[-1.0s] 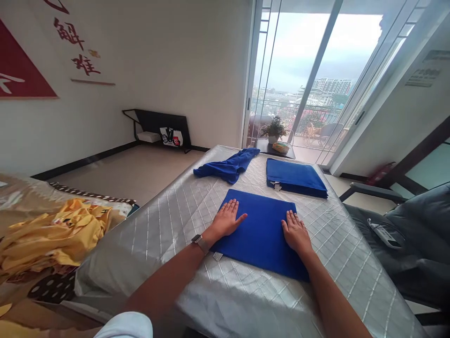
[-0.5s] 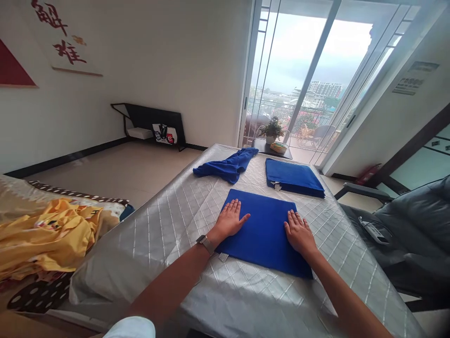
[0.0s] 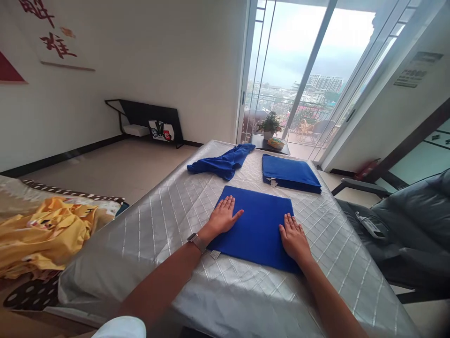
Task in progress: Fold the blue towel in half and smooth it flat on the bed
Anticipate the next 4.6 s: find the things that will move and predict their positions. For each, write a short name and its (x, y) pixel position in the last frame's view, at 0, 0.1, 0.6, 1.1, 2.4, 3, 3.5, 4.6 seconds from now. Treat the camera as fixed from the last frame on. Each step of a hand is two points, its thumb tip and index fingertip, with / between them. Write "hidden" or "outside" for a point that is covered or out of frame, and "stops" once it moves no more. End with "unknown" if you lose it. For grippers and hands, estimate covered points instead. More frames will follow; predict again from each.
left hand: (243, 211)/(234, 199) (243, 211)/(234, 199) (230, 202)/(221, 192) (285, 237)/(280, 219) (232, 229)/(224, 211) (259, 251)/(253, 226) (277, 259)/(274, 233) unknown
right hand: (281, 226)/(285, 216) (281, 227)/(285, 216) (281, 226)/(284, 215) (281, 227)/(284, 216) (283, 249)/(286, 234) stops

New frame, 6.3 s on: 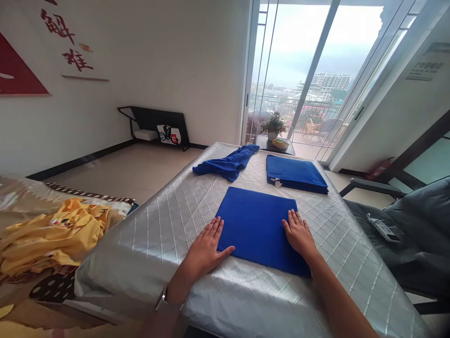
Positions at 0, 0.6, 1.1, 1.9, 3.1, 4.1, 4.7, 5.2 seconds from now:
left hand: (232, 248)/(225, 220) (231, 248)/(224, 220) (231, 247)/(223, 222) (288, 234)/(280, 215) (240, 212)/(230, 199) unknown
right hand: (284, 222)/(288, 212) (284, 223)/(289, 213) (284, 223)/(289, 213) (286, 225)/(288, 214) (285, 218)/(288, 209) (283, 209)/(287, 201) stops

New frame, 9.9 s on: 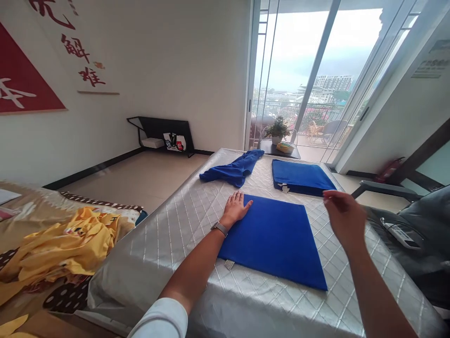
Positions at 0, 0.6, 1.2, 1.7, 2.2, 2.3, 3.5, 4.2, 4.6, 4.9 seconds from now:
left hand: (252, 201)/(242, 193) (251, 202)/(243, 193) (257, 201)/(246, 192) (305, 215)/(297, 206) (253, 202)/(245, 194) (251, 201)/(242, 193) (257, 202)/(248, 193) (278, 211)/(272, 202) (249, 204)/(242, 195) (250, 204)/(242, 195)
right hand: (318, 196)/(314, 193) (291, 213)/(296, 205) stops

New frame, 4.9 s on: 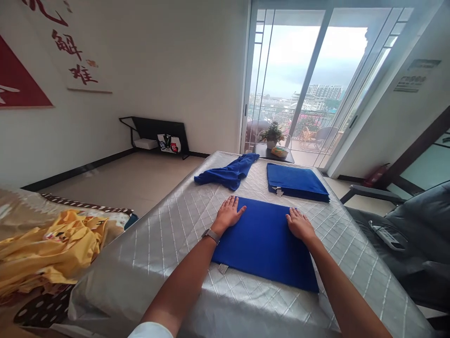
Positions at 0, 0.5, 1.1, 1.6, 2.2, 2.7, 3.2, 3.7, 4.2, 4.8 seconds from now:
left hand: (245, 207)/(237, 198) (245, 207)/(238, 198) (261, 206)/(250, 199) (289, 216)/(283, 207) unknown
right hand: (287, 215)/(290, 209) (287, 215)/(290, 208) (287, 215)/(290, 208) (288, 216)/(289, 208) (287, 215)/(290, 208) (288, 216)/(290, 208) (288, 225)/(291, 216) (288, 226)/(290, 216) (289, 224)/(291, 216) (289, 234)/(293, 223)

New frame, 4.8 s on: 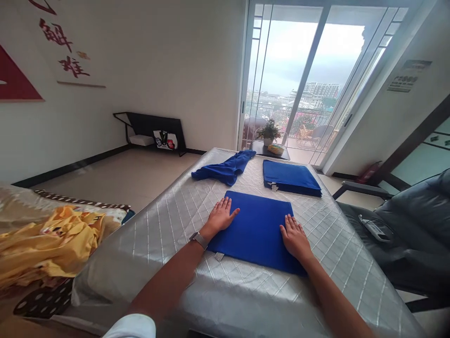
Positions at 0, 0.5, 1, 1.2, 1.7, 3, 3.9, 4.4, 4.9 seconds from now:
right hand: (282, 226)/(286, 216) (283, 228)/(286, 217) (283, 227)/(286, 217) (283, 227)/(286, 217) (284, 233)/(287, 221) (282, 243)/(287, 229) (283, 254)/(287, 238) stops

